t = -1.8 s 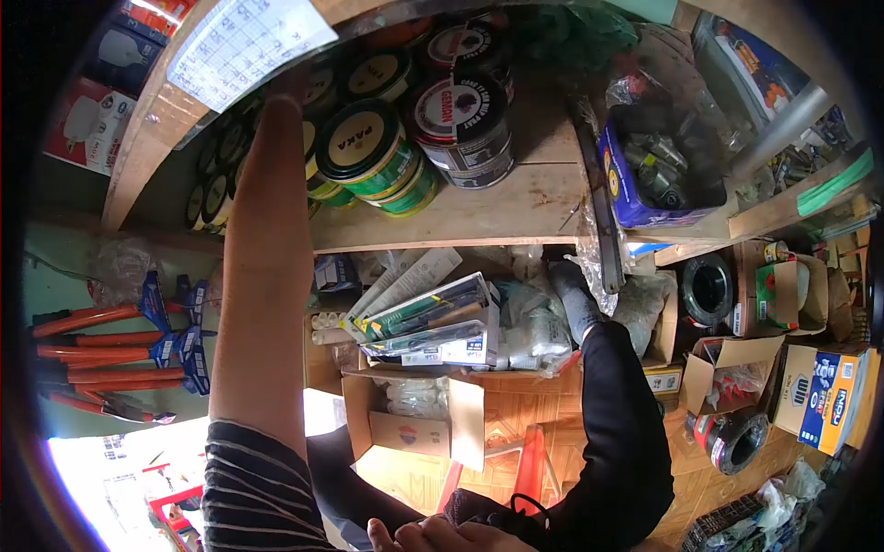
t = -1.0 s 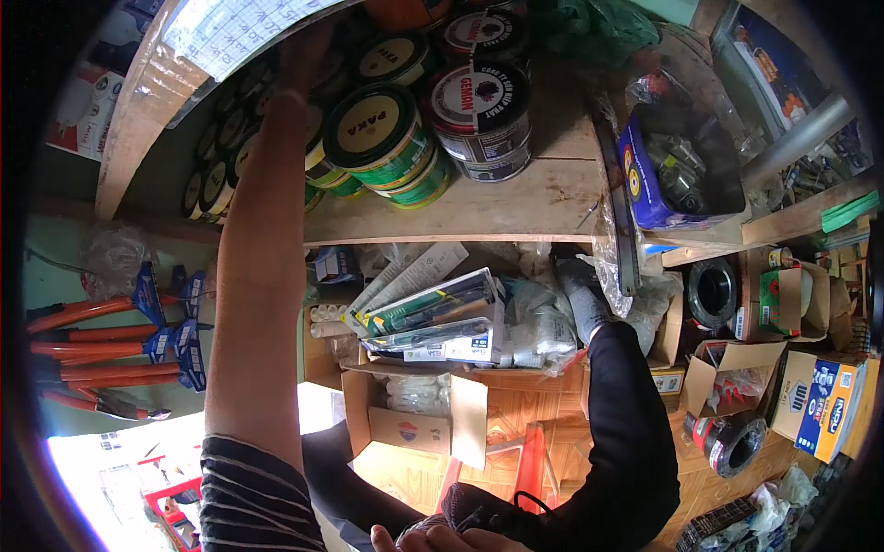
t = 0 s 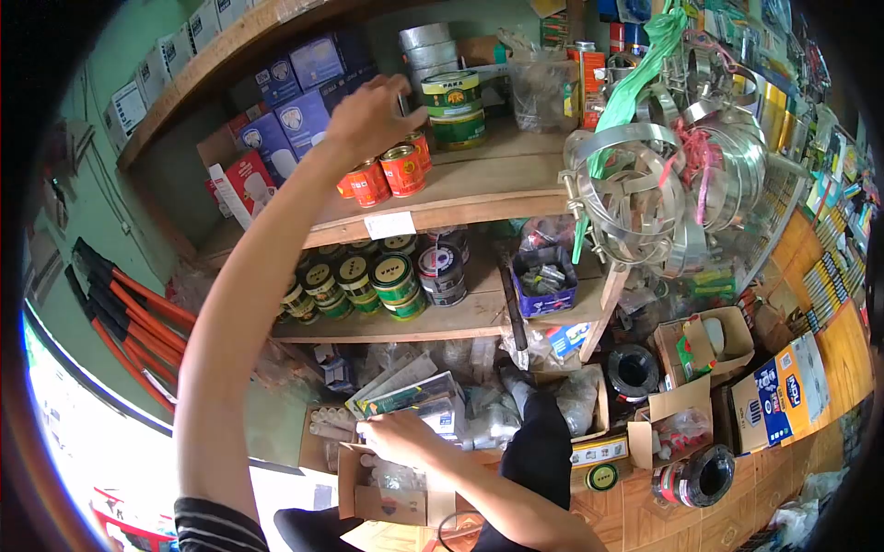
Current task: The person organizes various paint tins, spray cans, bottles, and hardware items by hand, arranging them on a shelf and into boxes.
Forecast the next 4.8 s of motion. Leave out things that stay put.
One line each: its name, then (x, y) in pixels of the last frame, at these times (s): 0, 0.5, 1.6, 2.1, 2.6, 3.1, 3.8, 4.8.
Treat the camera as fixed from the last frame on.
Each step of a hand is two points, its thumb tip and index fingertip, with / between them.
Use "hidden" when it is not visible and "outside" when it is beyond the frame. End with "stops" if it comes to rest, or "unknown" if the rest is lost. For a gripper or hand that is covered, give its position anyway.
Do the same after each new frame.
green PAKA paint tin: (450, 94) (453, 88) (344, 377) (372, 500) (361, 474) (350, 456) (346, 461) (372, 232)
green PAKA paint tin: (457, 128) (472, 125) (429, 441) (406, 542) (402, 519) (383, 503) (386, 509) (383, 479)
left hand: (421, 111)/(400, 92) (492, 107)/(419, 76) (368, 464)/(364, 371) (356, 523)/(394, 493) (369, 502)/(392, 472) (339, 464)/(370, 457) (337, 465)/(376, 465) (337, 453)/(371, 447)
right hand: (367, 438)/(374, 434) (358, 440)/(355, 433) (423, 358)/(425, 351) (382, 458)/(381, 448) (347, 491)/(364, 439) (339, 475)/(363, 426) (336, 480)/(357, 433) (358, 244)/(379, 208)

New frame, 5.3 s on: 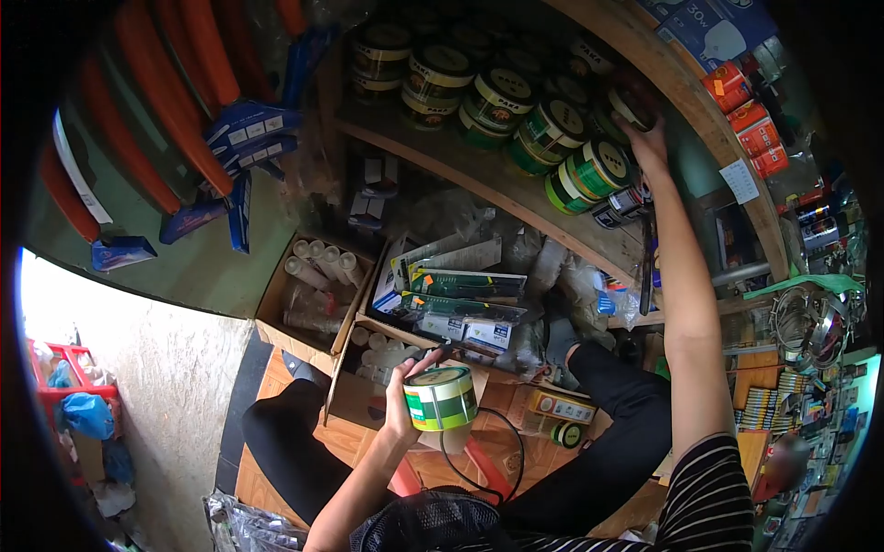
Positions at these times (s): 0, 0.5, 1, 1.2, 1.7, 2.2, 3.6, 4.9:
green PAKA paint tin: (441, 397) (441, 402) (446, 409) (444, 415) (577, 92) (563, 77) (585, 83) (585, 83)
dark cloth rag: (421, 357) (415, 361) (390, 361) (388, 378) (380, 363) (379, 352) (423, 378) hidden
left hand: (403, 360)/(439, 351) (407, 363)/(441, 354) (424, 376)/(430, 358) (423, 372)/(430, 356) (387, 349)/(414, 346) (394, 357)/(414, 352) (431, 392)/(430, 395) (457, 471)/(450, 473)
right hand: (613, 114)/(647, 102) (627, 120)/(666, 123) (439, 449)/(462, 369) (439, 447)/(453, 367) (566, 92)/(602, 61) (556, 61)/(567, 34) (646, 462)/(649, 456) (565, 429)/(589, 432)

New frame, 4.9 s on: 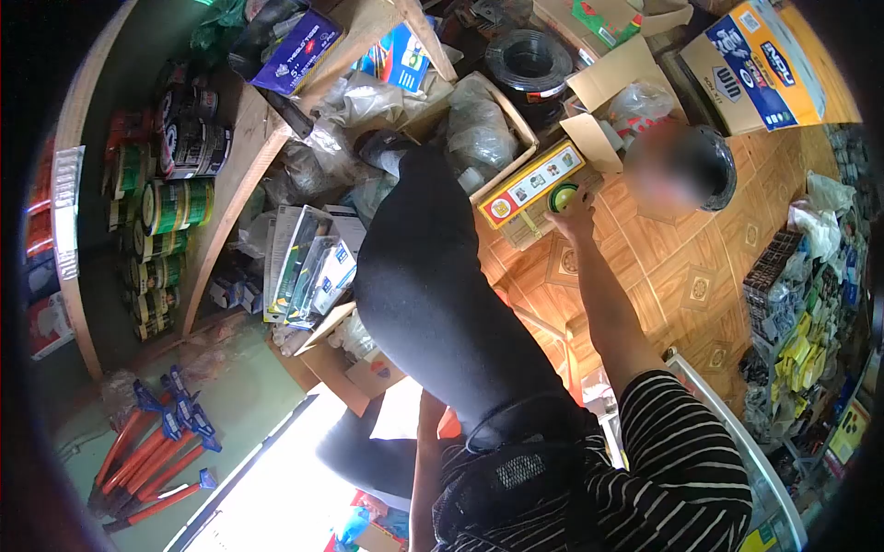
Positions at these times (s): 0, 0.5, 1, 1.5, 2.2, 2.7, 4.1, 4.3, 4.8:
green PAKA paint tin: (564, 199) (568, 266) (606, 287) (159, 323) (132, 212) stops
dark cloth rag: hidden (426, 364) (378, 387) (304, 412) (297, 403) (311, 388) (296, 453) (293, 455) (317, 446)
left hand: (450, 373)/(457, 373) (449, 368)/(458, 365) (369, 382)/(382, 369) (300, 403)/(309, 386) (295, 402)/(307, 385) (311, 391)/(305, 371) (258, 479)/(251, 471) (262, 493)/(256, 488) (286, 460)/(266, 443)
right hand: (544, 212)/(582, 182) (568, 262)/(579, 256) (654, 284)/(633, 235) (147, 325)/(156, 281) (153, 236)/(142, 185) (292, 399)/(291, 388) (286, 416)/(289, 405) (289, 397)/(295, 383) (324, 434)/(320, 428)

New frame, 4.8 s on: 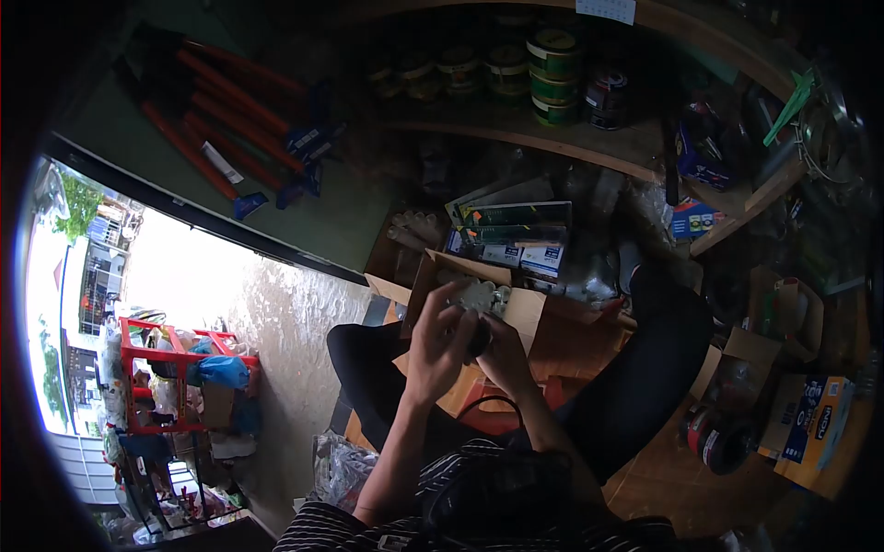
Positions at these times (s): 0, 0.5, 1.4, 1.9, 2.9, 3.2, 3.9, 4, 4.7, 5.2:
dark cloth rag: (477, 335) (520, 310) (535, 338) (546, 326) (530, 339) (533, 339) (504, 344) (490, 346) (456, 335) (473, 323)
small red-orange can: outside outside outside outside outside outside (449, 348) (453, 343) (442, 331) (453, 333)
black handheld tool: hidden hidden outside outside (740, 14) (740, 14) hidden hidden hidden hidden
left hand: (472, 317)/(465, 285) (527, 383)/(533, 343) outside outside outside (694, 6)/outside (424, 331)/(449, 328) (430, 329)/(450, 328) (429, 330)/(440, 320) (463, 340)/(450, 316)
right hand: (467, 332)/(465, 324) (522, 313)/(507, 304) (524, 323)/(513, 314) (529, 316)/(519, 307) (515, 314)/(508, 306) (512, 317)/(507, 308) (500, 336)/(502, 326) (472, 340)/(475, 327) (455, 338)/(455, 330) (468, 325)/(472, 324)

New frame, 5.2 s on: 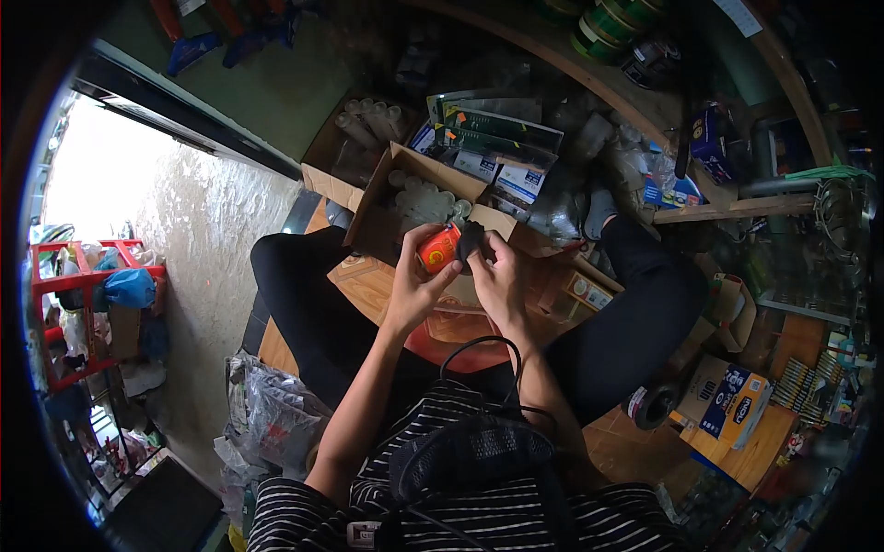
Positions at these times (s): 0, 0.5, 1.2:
left hand: (458, 261)/(442, 228) (419, 238)/(435, 239) (428, 236)/(445, 245)

